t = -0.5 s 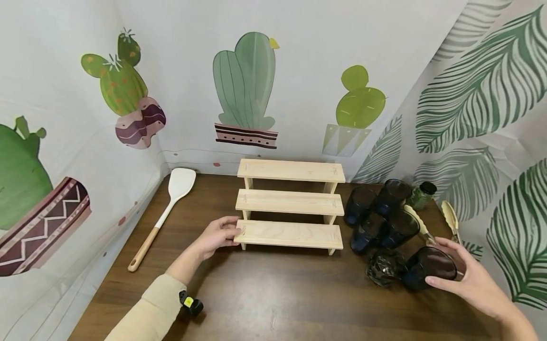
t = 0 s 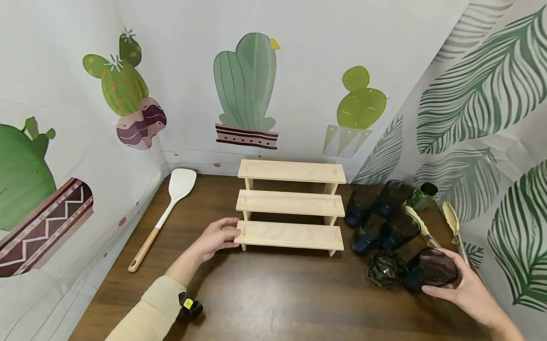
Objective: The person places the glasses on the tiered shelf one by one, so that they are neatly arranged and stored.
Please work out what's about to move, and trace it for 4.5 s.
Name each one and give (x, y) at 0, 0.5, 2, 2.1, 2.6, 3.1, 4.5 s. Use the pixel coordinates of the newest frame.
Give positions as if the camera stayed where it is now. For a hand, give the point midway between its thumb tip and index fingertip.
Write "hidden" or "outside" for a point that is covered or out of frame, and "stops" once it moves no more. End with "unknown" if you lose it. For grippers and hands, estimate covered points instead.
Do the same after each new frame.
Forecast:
tall smoky blue glass: (430, 270) (436, 263) (343, 162) (333, 159) (290, 149) (269, 148) (266, 149)
right hand: (431, 268) (439, 260) (344, 156) (333, 152) (289, 141) (268, 139) (350, 162)

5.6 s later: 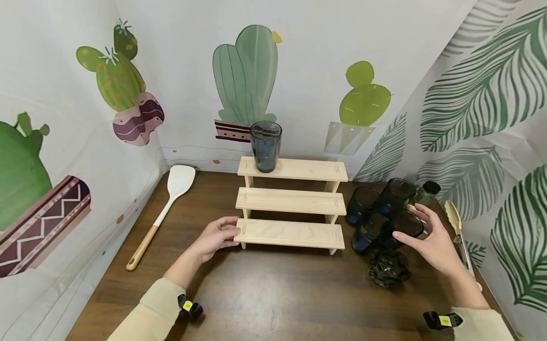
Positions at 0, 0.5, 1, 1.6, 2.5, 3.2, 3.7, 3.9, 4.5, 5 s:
tall smoky blue glass: (402, 228) (403, 229) (404, 230) (412, 225) (405, 178) (349, 153) (328, 150) stops
right hand: (410, 217) (407, 226) (402, 228) (413, 221) (407, 174) (352, 146) (330, 144) (328, 144) (345, 144) (375, 170)

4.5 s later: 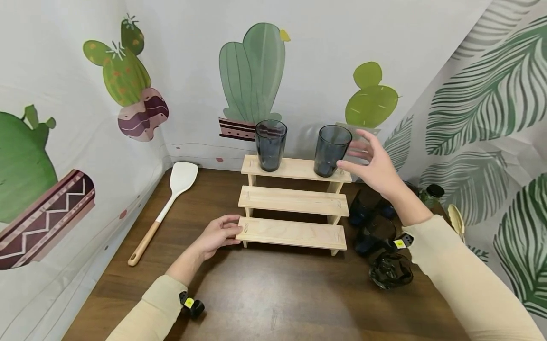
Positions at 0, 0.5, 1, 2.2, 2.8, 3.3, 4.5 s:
short smoky blue glass: (374, 235) (374, 235) (374, 235) (375, 235) (380, 230) (373, 214) (287, 185)
right hand: (351, 145) (380, 172) (390, 210) (378, 231) (385, 223) (378, 208) (288, 176)

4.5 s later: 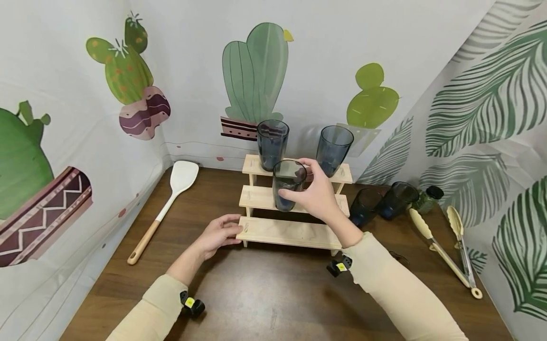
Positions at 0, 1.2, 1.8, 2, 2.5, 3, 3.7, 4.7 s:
short smoky blue glass: (288, 185) (270, 182) stops
faceted olive-green glass: (392, 271) (392, 271) (392, 271) (392, 271) (392, 271) (392, 269) (394, 271) (382, 239)
right hand: (289, 176) (273, 173) (307, 187) (332, 198) (385, 237) (389, 263) (393, 270) (384, 238)

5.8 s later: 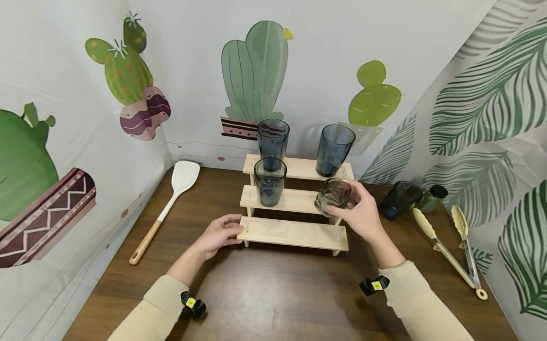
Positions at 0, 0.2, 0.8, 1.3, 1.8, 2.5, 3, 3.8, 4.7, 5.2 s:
short smoky blue glass: (368, 206) (368, 206) (368, 206) (368, 206) (369, 207) (374, 211) (378, 219) (327, 229) (273, 219) (264, 220)
right hand: (335, 194) (333, 193) (348, 190) (376, 196) (372, 203) (377, 207) (379, 216) (326, 227) (272, 219) (265, 219)

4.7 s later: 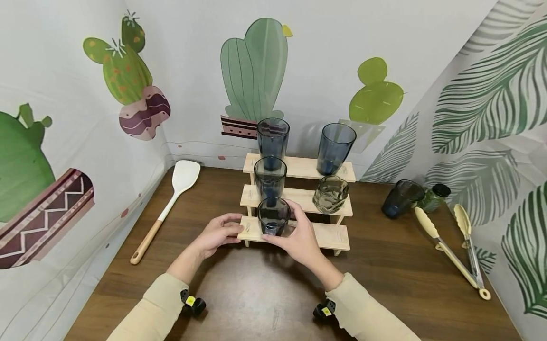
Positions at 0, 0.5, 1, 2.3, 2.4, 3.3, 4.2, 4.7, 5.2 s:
smoky blue glass: (403, 198) (403, 198) (403, 198) (403, 198) (402, 197) (403, 198) (403, 181) (398, 188) (360, 216)
right hand: (272, 218) (265, 219) (271, 221) (410, 183) (412, 184) (412, 191) (408, 174) (403, 180) (364, 209)

